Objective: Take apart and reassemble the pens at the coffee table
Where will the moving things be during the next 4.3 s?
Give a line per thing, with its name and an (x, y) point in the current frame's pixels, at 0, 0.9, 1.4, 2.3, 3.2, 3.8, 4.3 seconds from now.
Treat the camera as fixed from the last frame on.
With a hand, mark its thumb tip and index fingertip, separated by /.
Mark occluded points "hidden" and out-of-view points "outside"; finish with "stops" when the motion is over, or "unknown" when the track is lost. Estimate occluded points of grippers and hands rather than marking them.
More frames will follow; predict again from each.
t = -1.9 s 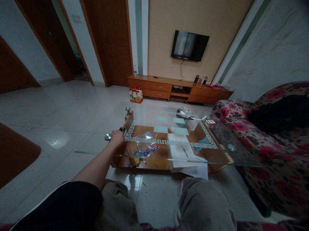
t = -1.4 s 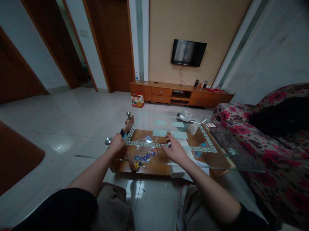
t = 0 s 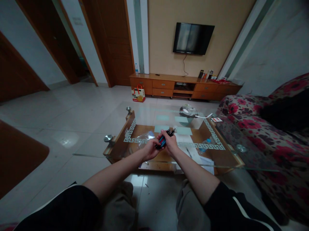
bunch of colored pens: (163, 139) (158, 139) (145, 134) (122, 135) (127, 134) (121, 137) (121, 137)
red pen: hidden (160, 141) (168, 138) (167, 142) (167, 143) (165, 139) (163, 139)
black pen grip sleeve: hidden hidden (173, 131) (170, 135) (172, 138) (169, 139) (166, 139)
left hand: (161, 145)/(162, 140) (164, 146)/(165, 148) (149, 137)/(148, 138) (125, 136)/(119, 135) (132, 135)/(125, 126) (161, 140)/(162, 137) (160, 143)/(161, 141)
right hand: (162, 130)/(163, 133) (162, 139)/(161, 140) (169, 135)/(170, 133) (168, 137)/(168, 135) (172, 135)/(173, 137) (171, 135)/(173, 138) (172, 135)/(171, 142)

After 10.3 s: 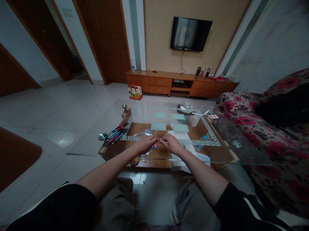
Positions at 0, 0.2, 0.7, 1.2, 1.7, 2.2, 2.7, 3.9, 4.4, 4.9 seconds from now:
right hand: (159, 141)/(160, 143) (159, 142)/(160, 143) (159, 142)/(160, 142) (159, 142)/(160, 146) (159, 143)/(159, 145) (160, 143)/(159, 145) (167, 138)/(165, 136) (165, 146)/(166, 138) (162, 139)/(164, 145) (162, 141)/(163, 145)

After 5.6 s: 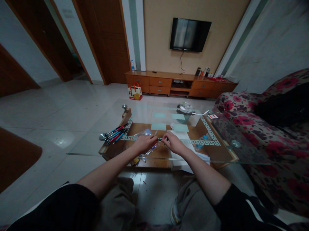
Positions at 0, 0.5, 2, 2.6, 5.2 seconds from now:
black pen grip sleeve: (160, 139) (160, 139) (161, 139) (168, 137) (171, 140)
right hand: (162, 140)/(164, 141) (162, 141)/(164, 140) (165, 140)/(165, 138) (165, 136)/(165, 136) (172, 141)/(170, 139)

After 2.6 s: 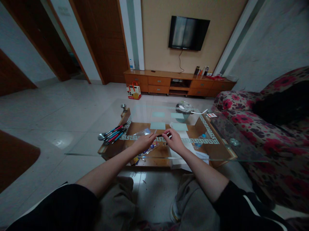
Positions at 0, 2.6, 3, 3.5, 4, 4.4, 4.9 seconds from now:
right hand: (164, 135)/(165, 135) (172, 140)/(169, 137) (171, 143)/(168, 139) (166, 138)/(165, 135) (165, 139)/(164, 138) (173, 134)/(173, 134) (174, 139)/(173, 138)

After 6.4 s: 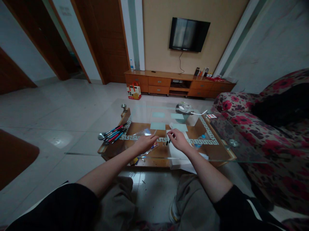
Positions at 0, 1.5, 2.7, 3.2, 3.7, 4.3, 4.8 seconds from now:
thin pen refill: (163, 135) (171, 134) (164, 135) (170, 134) (175, 134) (174, 138) (174, 138)
left hand: (155, 142)/(157, 139) (153, 138)/(156, 138) (158, 136)/(161, 135) (159, 136)/(164, 135) (159, 136)/(161, 134) (159, 137)/(158, 132) (159, 138)/(158, 133)
right hand: (170, 135)/(168, 135) (178, 134)/(177, 134) (171, 130)/(168, 131) (166, 136)/(165, 132) (175, 134)/(177, 130) (177, 140)/(174, 136) (176, 140)/(174, 138)

